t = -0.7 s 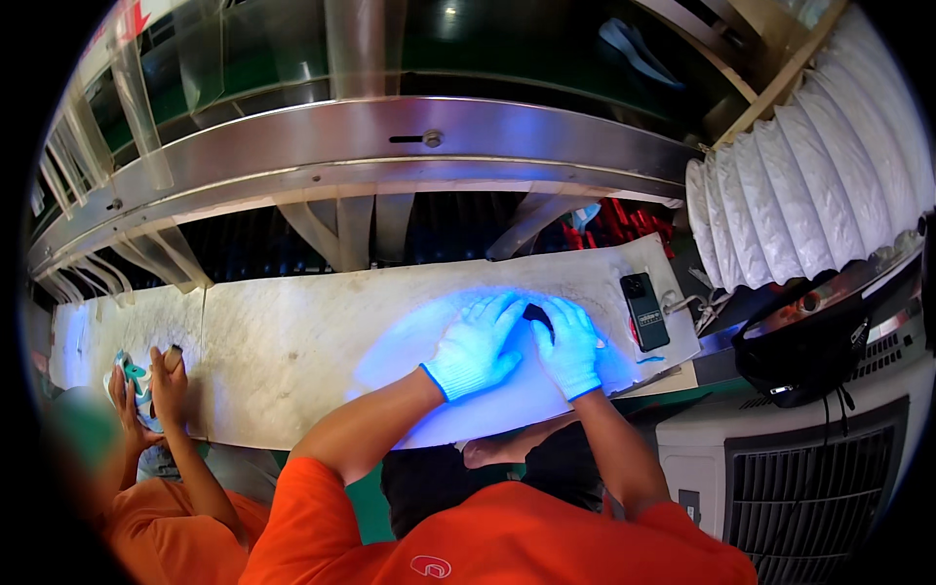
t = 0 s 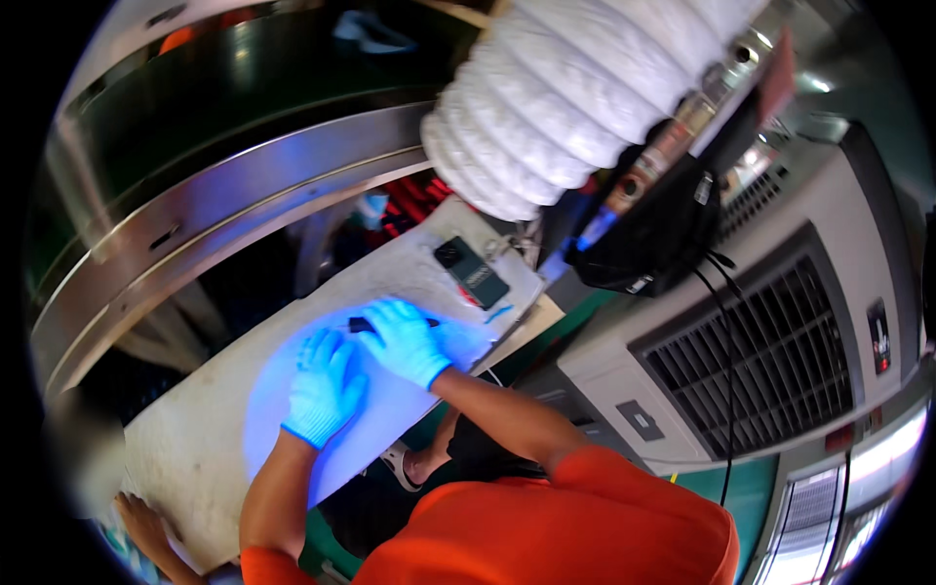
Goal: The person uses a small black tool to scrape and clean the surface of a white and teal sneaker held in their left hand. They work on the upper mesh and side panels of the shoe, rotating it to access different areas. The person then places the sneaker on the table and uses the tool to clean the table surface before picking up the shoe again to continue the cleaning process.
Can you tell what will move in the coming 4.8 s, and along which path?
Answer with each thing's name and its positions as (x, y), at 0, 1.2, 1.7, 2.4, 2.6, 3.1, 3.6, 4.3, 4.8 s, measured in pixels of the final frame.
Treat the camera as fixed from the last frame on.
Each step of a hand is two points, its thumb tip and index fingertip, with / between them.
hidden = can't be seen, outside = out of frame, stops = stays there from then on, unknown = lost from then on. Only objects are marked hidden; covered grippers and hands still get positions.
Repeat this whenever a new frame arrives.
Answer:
small black tool: (383, 323) (383, 322) (382, 323) (385, 322) (395, 322) (395, 322) (395, 322) (379, 324) (406, 296)
left hand: (357, 382)/(346, 349) (351, 368)/(324, 318) (356, 376)/(333, 333) (440, 473)/(436, 460) unknown
right hand: (363, 338)/(368, 314) (361, 337)/(363, 315) (360, 336)/(363, 312) (401, 315)/(398, 292) (436, 204)/(436, 190) (472, 141)/(476, 130) (430, 192)/(439, 175) (385, 329)/(389, 299) (413, 306)/(423, 284)

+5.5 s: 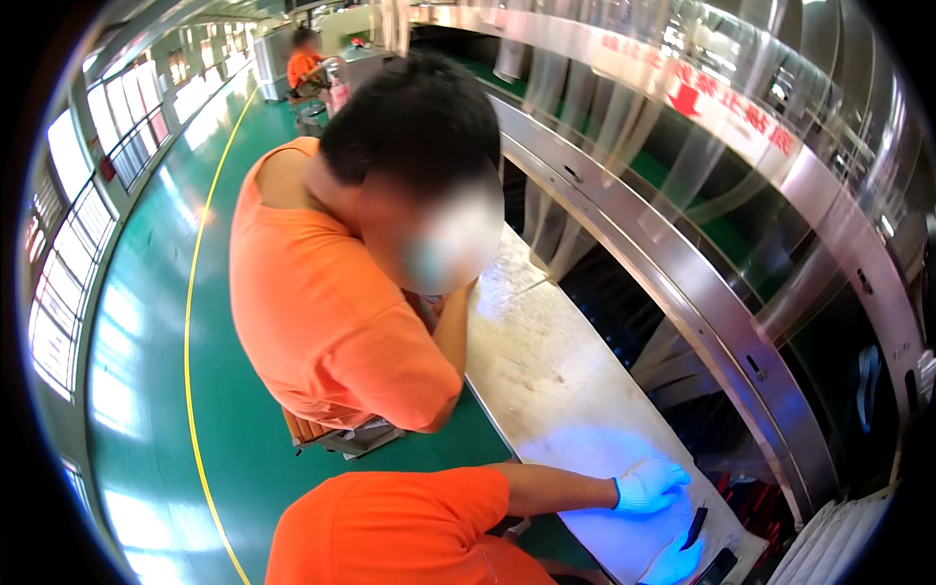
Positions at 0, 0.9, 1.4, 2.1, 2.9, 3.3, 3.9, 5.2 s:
white and teal sneaker: hidden hidden hidden (686, 448) (588, 475) (573, 475) (586, 473) (623, 553)
light blue shoe sole: (867, 385) (867, 385) (867, 385) (867, 385) (864, 375) (840, 414) (618, 521) outside
left hand: (669, 497)/(677, 486) (617, 465)/(613, 441) (608, 469)/(615, 428) (614, 468)/(632, 423) (559, 518)/(565, 463) (556, 518)/(557, 464) (548, 520)/(569, 465) (612, 569)/(634, 541)
right hand: (690, 532)/(704, 524) (730, 482)/(746, 483) (731, 454)/(741, 460) (693, 478)/(698, 458) (854, 401)/(863, 394) (820, 442)/(828, 437) (552, 571)/(606, 564) outside

